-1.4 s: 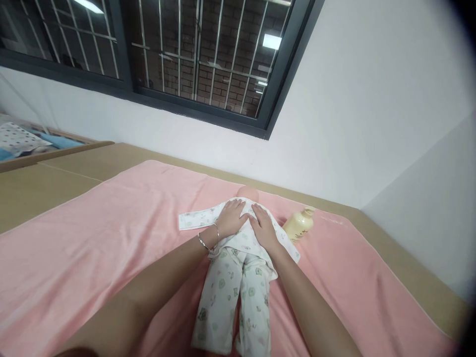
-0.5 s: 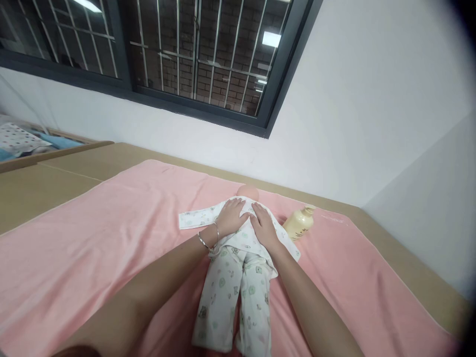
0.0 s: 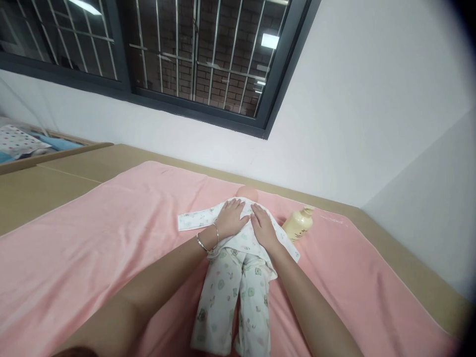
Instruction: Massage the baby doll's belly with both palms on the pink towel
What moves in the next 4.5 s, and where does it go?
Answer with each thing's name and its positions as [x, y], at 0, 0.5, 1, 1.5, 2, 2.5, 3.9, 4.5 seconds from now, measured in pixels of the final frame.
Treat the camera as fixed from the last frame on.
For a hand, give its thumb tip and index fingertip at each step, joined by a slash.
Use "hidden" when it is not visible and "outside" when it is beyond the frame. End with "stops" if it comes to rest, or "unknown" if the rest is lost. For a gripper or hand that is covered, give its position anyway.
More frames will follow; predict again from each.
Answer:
left hand: [248, 215]/[246, 204] [247, 214]/[248, 206] [241, 222]/[239, 220] unknown
right hand: [252, 214]/[250, 205] [252, 215]/[248, 207] [244, 223]/[244, 212] [247, 218]/[249, 208] [252, 214]/[253, 205] stops

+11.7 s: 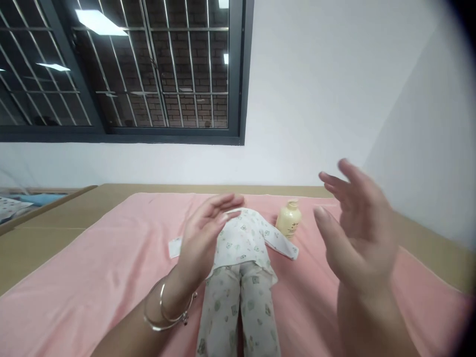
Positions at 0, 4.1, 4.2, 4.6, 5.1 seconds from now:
left hand: [226, 214]/[232, 198] [258, 197]/[267, 198] [266, 196]/[275, 200] [269, 196]/[283, 201] [245, 205]/[259, 208]

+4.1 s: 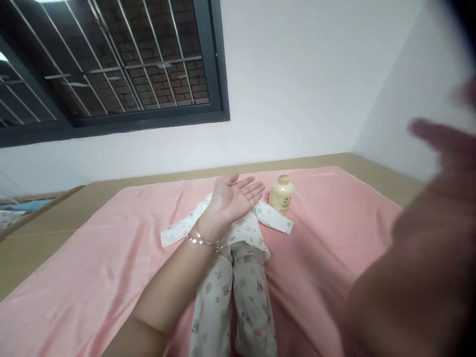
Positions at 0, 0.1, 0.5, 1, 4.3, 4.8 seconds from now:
left hand: [241, 176]/[253, 176] [251, 174]/[263, 177] [257, 174]/[272, 177] [228, 187]/[245, 188] [127, 181]/[152, 162] [134, 176]/[150, 163]

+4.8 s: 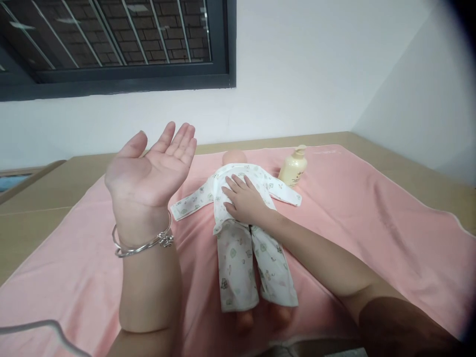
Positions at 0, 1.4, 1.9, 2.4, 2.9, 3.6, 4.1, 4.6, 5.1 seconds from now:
right hand: [226, 203]/[223, 188] [267, 178]/[254, 143] [248, 207]/[249, 152] [238, 225]/[238, 163] [228, 193]/[217, 184] [225, 200]/[220, 185] [233, 185]/[235, 173] [236, 177]/[236, 171] [237, 175]/[242, 169]

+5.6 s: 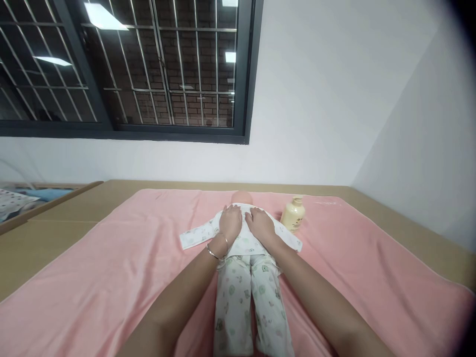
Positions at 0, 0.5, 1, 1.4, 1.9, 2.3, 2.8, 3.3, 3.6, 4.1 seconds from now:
left hand: [239, 212]/[242, 211] [239, 211]/[234, 211] [242, 214]/[245, 209] [240, 214]/[238, 214] [239, 213]/[236, 208] [239, 214]/[236, 209] [236, 208]/[234, 215] [236, 209]/[236, 218] [236, 212]/[238, 214] [242, 216]/[238, 219]

